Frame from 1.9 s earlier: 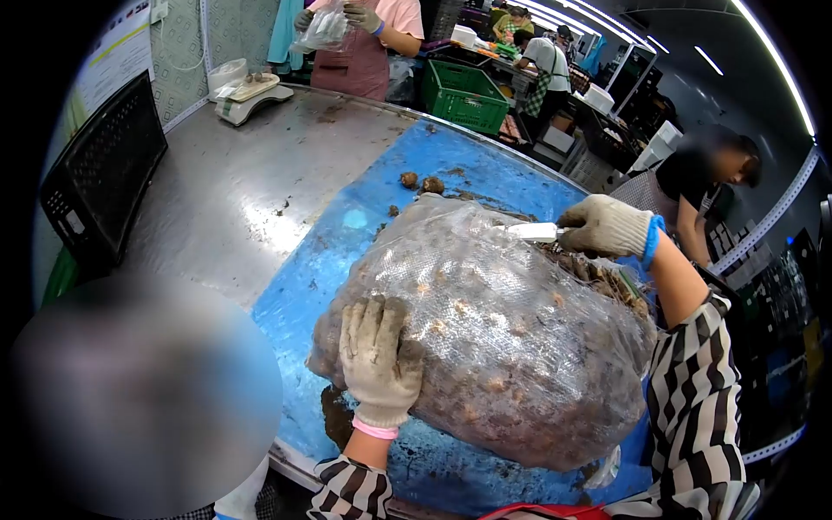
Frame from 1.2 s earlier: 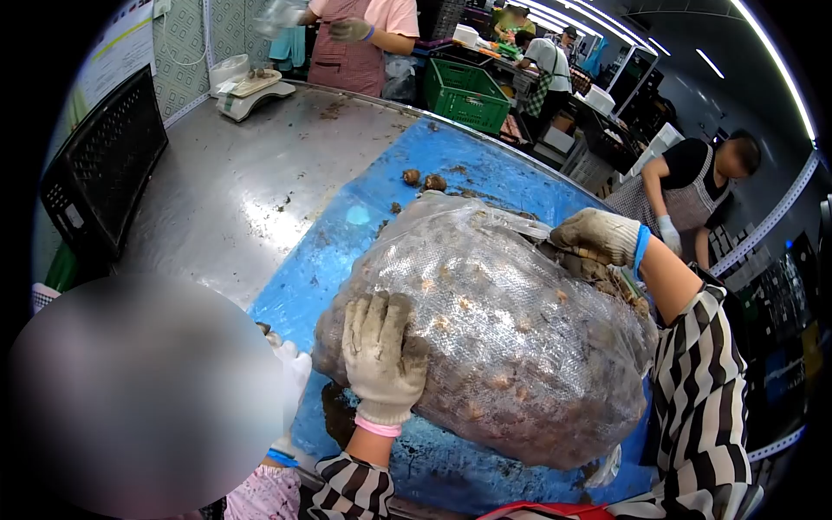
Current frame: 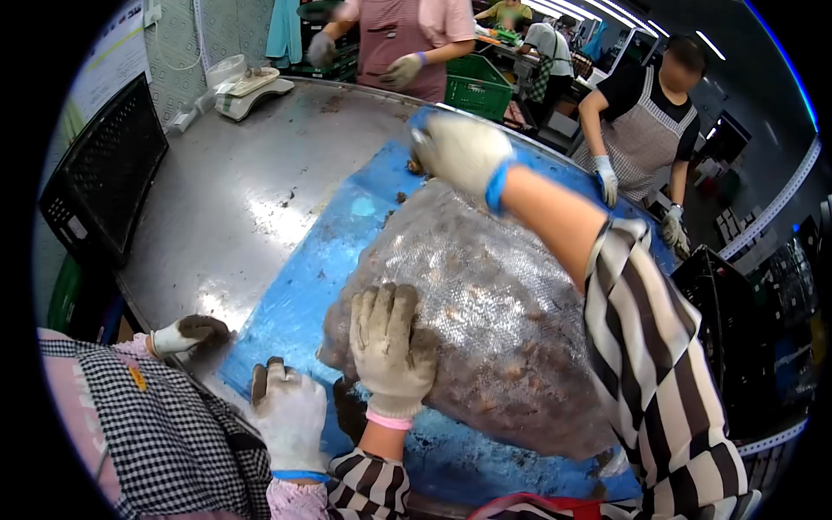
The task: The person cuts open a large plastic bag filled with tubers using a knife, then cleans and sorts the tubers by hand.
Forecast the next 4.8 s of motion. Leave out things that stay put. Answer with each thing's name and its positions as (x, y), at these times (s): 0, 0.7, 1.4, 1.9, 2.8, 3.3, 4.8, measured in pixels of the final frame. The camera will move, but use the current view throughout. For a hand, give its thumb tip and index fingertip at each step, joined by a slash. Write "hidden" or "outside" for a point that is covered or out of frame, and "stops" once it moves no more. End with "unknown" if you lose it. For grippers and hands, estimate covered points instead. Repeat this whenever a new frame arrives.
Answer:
knife with pale handle: hidden (707, 288) (743, 394) (713, 414) (674, 472) (648, 479) outside
large plastic bag of tubers: (474, 322) (570, 333) (571, 352) (591, 364) (586, 391) (575, 381) (557, 404)
left hand: (425, 328)/(405, 292) (587, 273)/(574, 253) (590, 280)/(584, 262) (590, 337)/(586, 313) (558, 397)/(562, 388) (519, 405)/(531, 394) (449, 450)/(459, 433)
right hand: (420, 146)/(434, 145) (687, 293)/(686, 284) (712, 383)/(708, 369) (668, 379)/(659, 361) (646, 434)/(652, 425) (632, 456)/(639, 446) (600, 515)/(601, 494)

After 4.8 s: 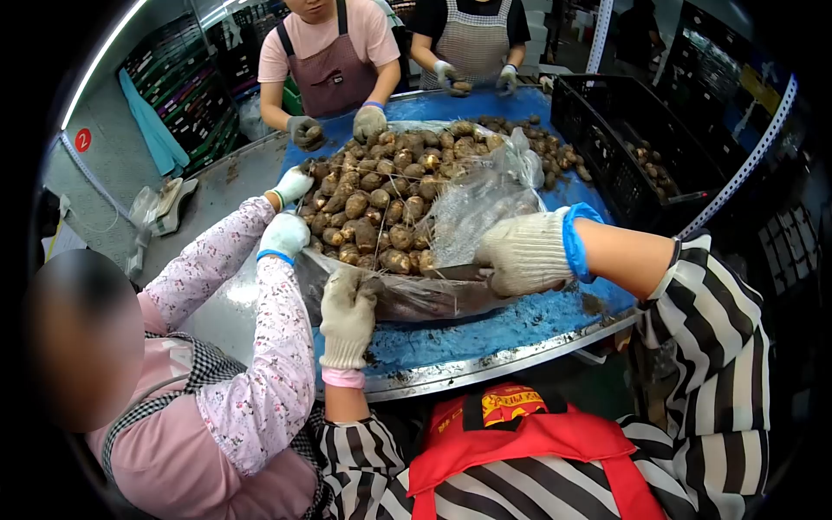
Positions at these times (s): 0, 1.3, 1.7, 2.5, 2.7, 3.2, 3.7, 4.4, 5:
knife with pale handle: (468, 273) (571, 306) (639, 289) (632, 264) (642, 271) stops
left hand: (366, 292)/(364, 277) (372, 332)/(363, 317) (477, 281)/(458, 239) (521, 277)/(531, 245) (521, 282)/(529, 252) (539, 296)/(537, 270) (537, 293)/(535, 265) (558, 258)/(552, 241) (550, 302)/(549, 269)
right hand: (499, 280)/(500, 270) (607, 322)/(591, 304) (662, 306)/(658, 283) (648, 275)/(644, 262) (577, 256)/(571, 235) (518, 229)/(504, 214) (570, 229)/(567, 223) (559, 217)/(558, 214) (514, 215)/(499, 201)

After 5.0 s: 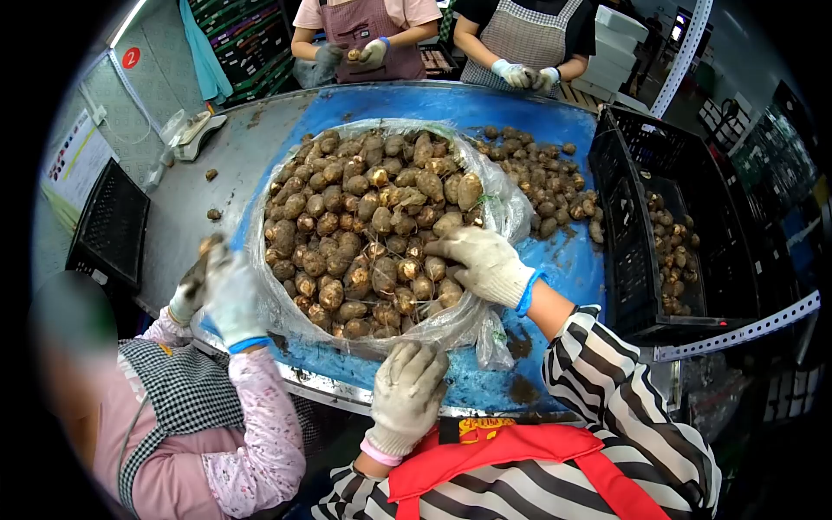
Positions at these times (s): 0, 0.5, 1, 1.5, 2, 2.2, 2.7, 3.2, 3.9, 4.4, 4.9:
brown taro tuber: (447, 226) (461, 229) (510, 303) (529, 402) (564, 374) (564, 371) (558, 373) (565, 339) (561, 337) (552, 329) (556, 335)
left hand: (435, 388)/(443, 356) (400, 317)/(392, 281) (490, 310)/(494, 280) (502, 387)/(506, 372) (532, 388)/(533, 377) (554, 384)/(557, 355) (542, 366)/(549, 355) (558, 357)/(549, 312) (554, 355)/(536, 292) (533, 340)/(554, 291) (534, 342)/(556, 289)
right hand: (447, 272)/(438, 248) (470, 229)/(451, 212) (527, 289)/(511, 266) (550, 350)/(542, 340) (556, 380)/(554, 346) (556, 380)/(561, 342) (558, 366)/(549, 354) (585, 351)/(584, 315) (578, 313)/(566, 306) (539, 358)/(544, 354) (551, 334)/(547, 314)

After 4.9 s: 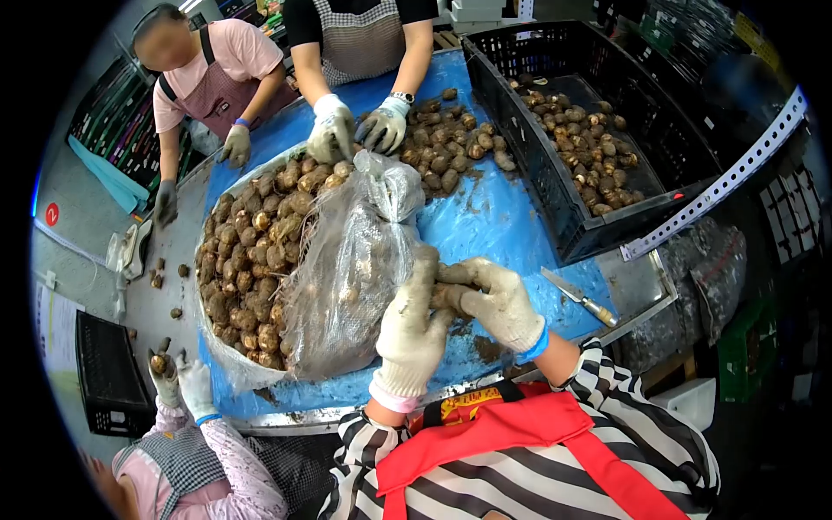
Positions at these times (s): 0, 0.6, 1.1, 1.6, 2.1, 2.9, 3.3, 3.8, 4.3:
brown taro tuber: (449, 298) (447, 294) (441, 285) (437, 292) (425, 279) (416, 277) (428, 286) (408, 291) (396, 291)
left hand: (444, 310)/(429, 251) (447, 313)/(429, 259) (436, 307)/(419, 262) (439, 313)/(430, 270) (426, 295)/(409, 258) (402, 289)/(397, 262) (419, 301)/(408, 266) (402, 299)/(411, 270) (372, 298)/(408, 276)
right hand: (455, 295)/(443, 276) (466, 291)/(451, 269) (456, 299)/(460, 295) (465, 284)/(453, 268) (471, 297)/(459, 280) (469, 316)/(458, 308) (449, 306)/(454, 294) (449, 289)/(429, 265) (446, 307)/(423, 299)

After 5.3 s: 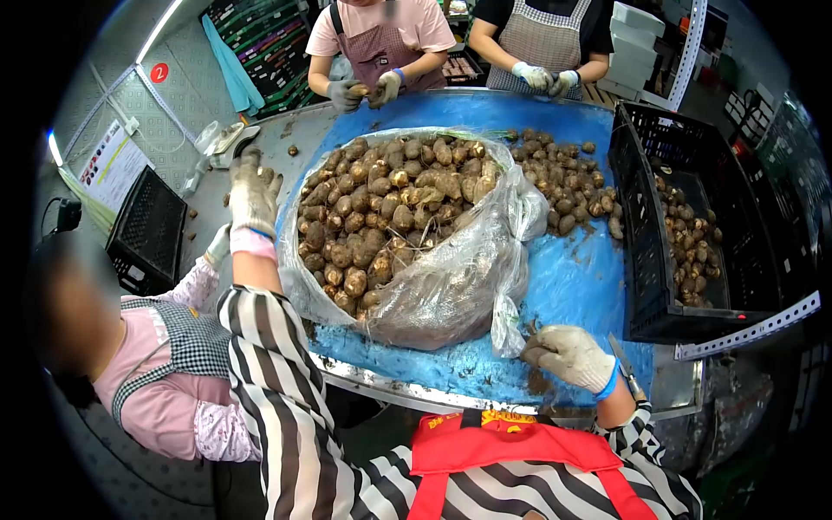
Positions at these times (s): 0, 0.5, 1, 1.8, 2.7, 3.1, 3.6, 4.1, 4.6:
brown taro tuber: hidden hidden hidden (480, 251) (490, 258) (510, 276) (516, 289) (527, 324) (536, 323)
left hand: (257, 148)/(254, 152) (467, 294)/(465, 280) (492, 358)/(489, 324) (453, 277)/(455, 249) (481, 268)/(486, 246) (512, 287)/(509, 253) (531, 304)/(508, 248) (537, 337)/(536, 276) (534, 332)/(540, 277)
right hand: (535, 358)/(531, 353) (475, 270)/(462, 254) (507, 298)/(498, 277) (488, 277)/(480, 211) (515, 296)/(501, 277) (536, 309)/(538, 304) (536, 352)/(538, 335) (559, 314)/(556, 299) (563, 328)/(552, 306)

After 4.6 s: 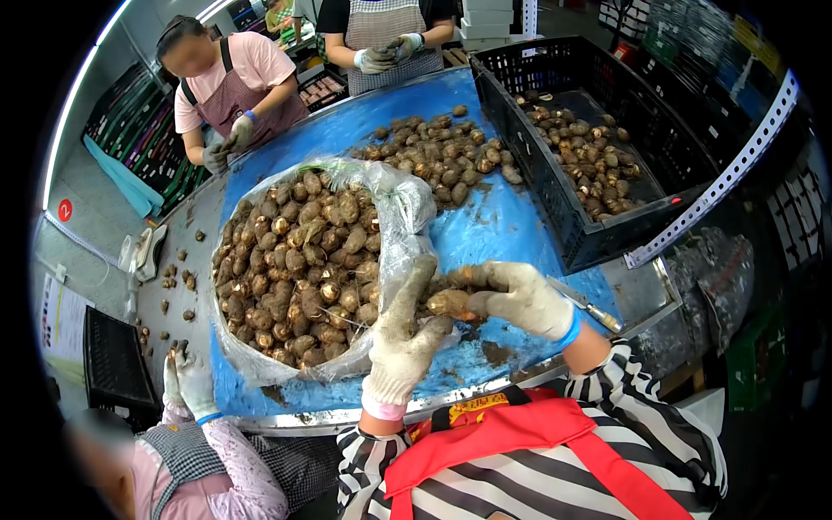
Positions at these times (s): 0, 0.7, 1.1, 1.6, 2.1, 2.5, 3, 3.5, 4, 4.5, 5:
brown taro tuber: (452, 304) (442, 300) (460, 327) (177, 284) stops
brown taro tuber: hidden hidden hidden hidden hidden hidden (372, 259) (359, 291) (384, 281) (404, 292) (409, 297)
left hand: (440, 318)/(422, 264) (433, 311)/(433, 271) (450, 338)/(452, 294) (148, 295)/(152, 290) (423, 321)/(402, 285) (440, 331)/(422, 297) (458, 367)/(456, 344) (345, 306)/(350, 273) (383, 298)/(377, 273) (411, 311)/(408, 282) (409, 309)/(408, 280)
right hand: (466, 303)/(449, 285) (473, 284)/(465, 260) (459, 286)/(451, 279) (375, 278)/(373, 272) (422, 235)/(414, 221) (399, 262)/(399, 247) (387, 278)/(368, 270) (377, 301)/(347, 263) (382, 281)/(368, 263) (397, 281)/(385, 275) (448, 255)/(421, 251)

